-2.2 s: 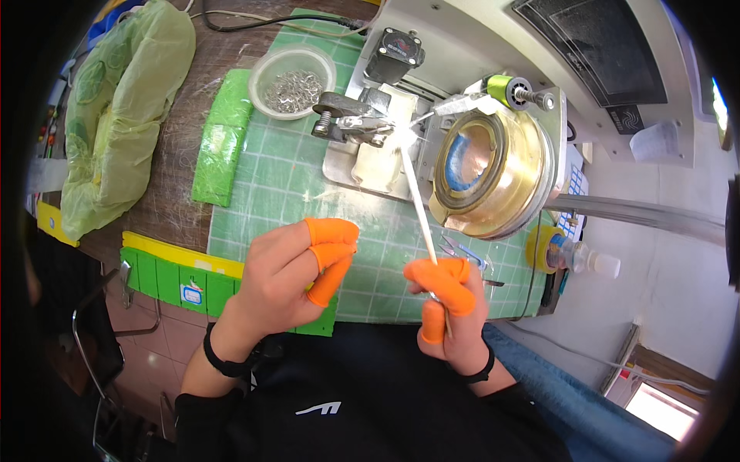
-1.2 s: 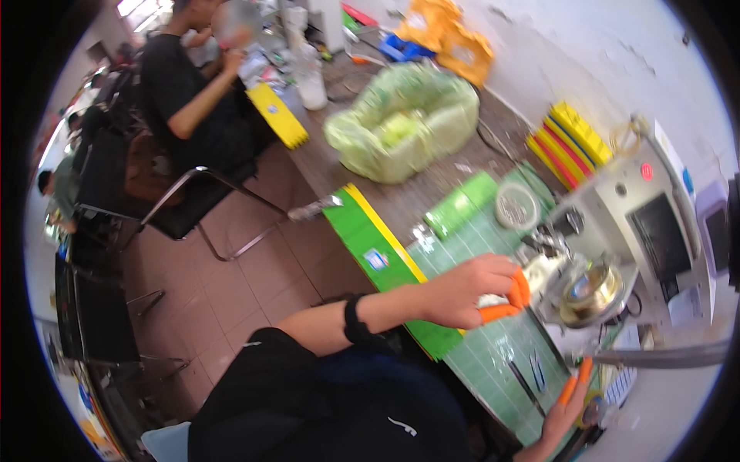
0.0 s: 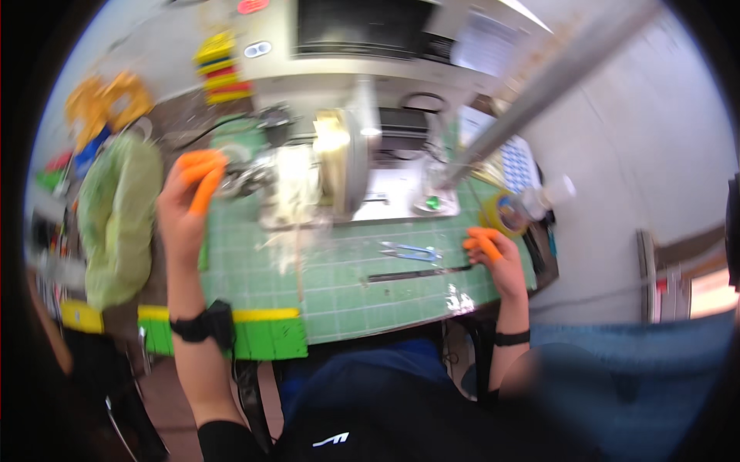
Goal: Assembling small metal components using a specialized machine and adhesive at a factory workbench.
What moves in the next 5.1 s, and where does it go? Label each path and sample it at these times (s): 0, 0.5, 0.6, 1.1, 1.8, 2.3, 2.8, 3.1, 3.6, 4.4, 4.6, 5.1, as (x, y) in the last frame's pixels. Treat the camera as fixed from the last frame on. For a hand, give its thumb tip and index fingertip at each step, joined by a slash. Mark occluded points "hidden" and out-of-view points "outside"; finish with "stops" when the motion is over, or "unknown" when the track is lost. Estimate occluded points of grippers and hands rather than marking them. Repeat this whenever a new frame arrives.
left hand: (216, 177)/(221, 166) (194, 178)/(200, 166) (188, 180)/(193, 168) (184, 173)/(190, 160) (192, 169)/(192, 157) (198, 173)/(197, 161) (198, 173)/(197, 162) (201, 172)/(200, 161) (196, 187)/(200, 174) (212, 179)/(216, 164) stops
right hand: (481, 239)/(471, 231) (549, 381)/(533, 363) (590, 354)/(580, 340) (613, 347)/(619, 336) (648, 270)/(661, 254) (625, 246)/(627, 240) (626, 250)/(625, 239) (631, 252)/(634, 243) (639, 258)/(642, 241) (643, 254)/(644, 230) stops

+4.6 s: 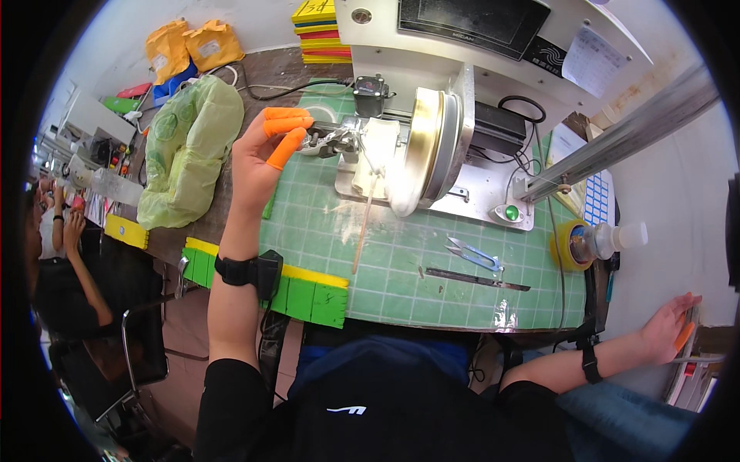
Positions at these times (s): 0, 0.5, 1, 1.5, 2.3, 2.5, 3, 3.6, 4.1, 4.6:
blue thread snips: (475, 255) (475, 255) (475, 255) (475, 255) (472, 258) (467, 281) (360, 195) (374, 171) (362, 187) (448, 288)
left hand: (300, 136)/(306, 122) (302, 135)/(308, 121) (302, 136)/(309, 122) (303, 134)/(309, 119) (351, 138)/(349, 132) (345, 130)/(344, 125) (349, 134)/(349, 125) (344, 136)/(344, 129) (339, 131)/(339, 123) (235, 174)/(238, 166)
right hand: (685, 336)/(695, 308) (685, 331)/(692, 303) (692, 326)/(701, 297) (589, 352)/(585, 329) (480, 273)/(480, 252) (457, 285)/(455, 268) (398, 171)/(324, 205) (396, 164)/(355, 169) (387, 183)/(344, 205) (454, 283)/(432, 286)

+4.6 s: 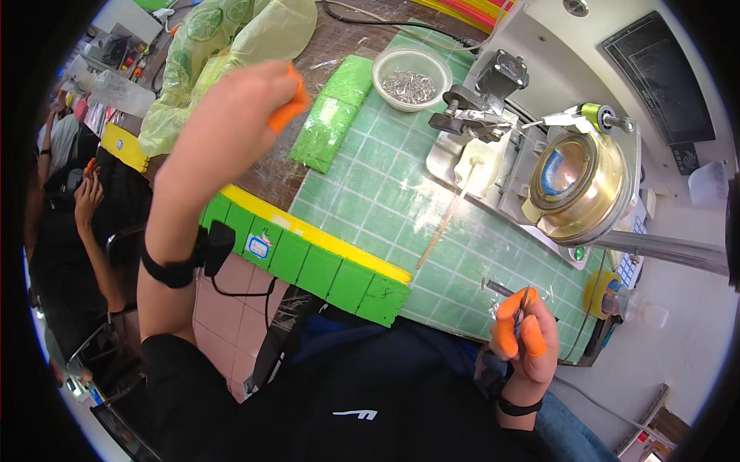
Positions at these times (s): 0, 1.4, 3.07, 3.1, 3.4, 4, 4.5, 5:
blue thread snips: (519, 320) (522, 275) stops
white glue bottle with teal nozzle: (651, 313) (651, 313) (651, 313) (651, 313) (651, 313) (651, 313) (648, 322) (697, 308)
left hand: (306, 106)/(311, 96) (407, 138)/(464, 88) (501, 130)/(513, 112) (500, 132)/(511, 113) (480, 171)/(497, 151) (495, 152)/(502, 142) (498, 164)/(510, 149) (499, 163)/(510, 152)
right hand: (530, 319)/(501, 310) (463, 293)/(466, 236) (508, 146)/(512, 134) (509, 147)/(511, 132) (494, 182)/(495, 170) (548, 315)/(492, 317) (647, 319)/(656, 304) unknown

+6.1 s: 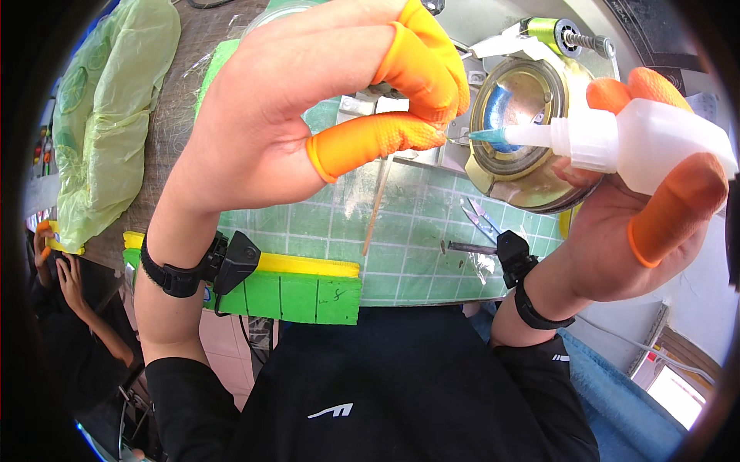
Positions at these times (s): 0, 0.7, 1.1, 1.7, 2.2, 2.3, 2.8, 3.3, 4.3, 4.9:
long dark metal blade: (476, 248) (476, 248) (476, 248) (467, 256) (487, 276) (535, 309) (664, 200) (627, 197) (719, 300) (475, 238)
white glue bottle with teal nozzle: (647, 141) (690, 299) (641, 241) stops
left hand: (418, 140)/(431, 118) (326, 121)/(333, 106) (295, 78)/(297, 60) (409, 125)/(409, 110) (408, 124)/(410, 114) (411, 127)/(414, 117) (429, 135)/(429, 112) (424, 134)/(428, 114) (426, 140)/(425, 119) (412, 130)/(421, 115)
right hand: (713, 196)/(667, 94) (699, 307)/(698, 285) (636, 233)/(643, 228) (491, 272)/(499, 260) (508, 300)/(511, 286) (525, 324)/(534, 313) (706, 270)/(718, 230) (529, 174)/(563, 127) unknown

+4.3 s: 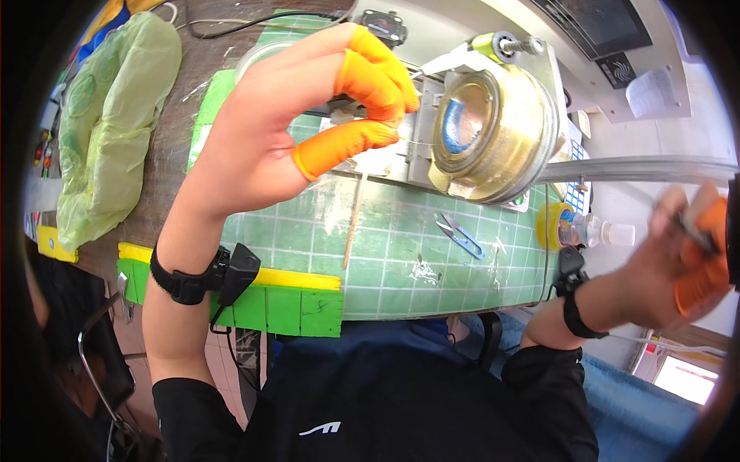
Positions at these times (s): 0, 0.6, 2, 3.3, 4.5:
long dark metal blade: (697, 234) (453, 258) stops
tiny metal pin component: hidden hidden hidden (321, 388) (330, 407)
left hand: (386, 144)/(383, 124) (372, 134)/(377, 119) unknown
right hand: (711, 276)/(708, 223) (506, 227)/(526, 213) outside/(342, 406) (326, 400)/(330, 367) (339, 426)/(341, 388)

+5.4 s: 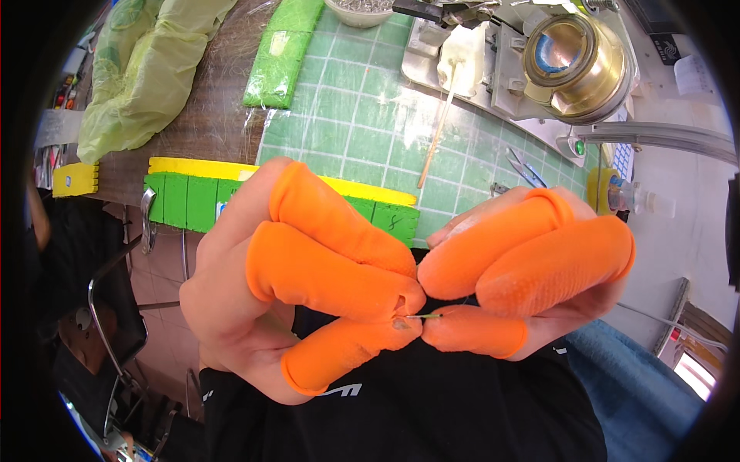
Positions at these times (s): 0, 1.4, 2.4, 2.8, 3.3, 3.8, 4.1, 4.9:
tiny metal pin component: (425, 316) hidden hidden hidden hidden outside hidden hidden
left hand: (394, 323)/(374, 298) (107, 422)/(94, 405) (276, 247)/(264, 239) (281, 249)/(270, 241) (278, 249)/(270, 241) (364, 422)/(360, 438) unknown
right hand: (413, 341)/(493, 287) (396, 252)/(365, 197) (393, 254)/(366, 206) (392, 253)/(365, 208) (390, 255)/(364, 208) (388, 261)/(366, 201) (430, 239)/(425, 164) (434, 195)/(430, 151)

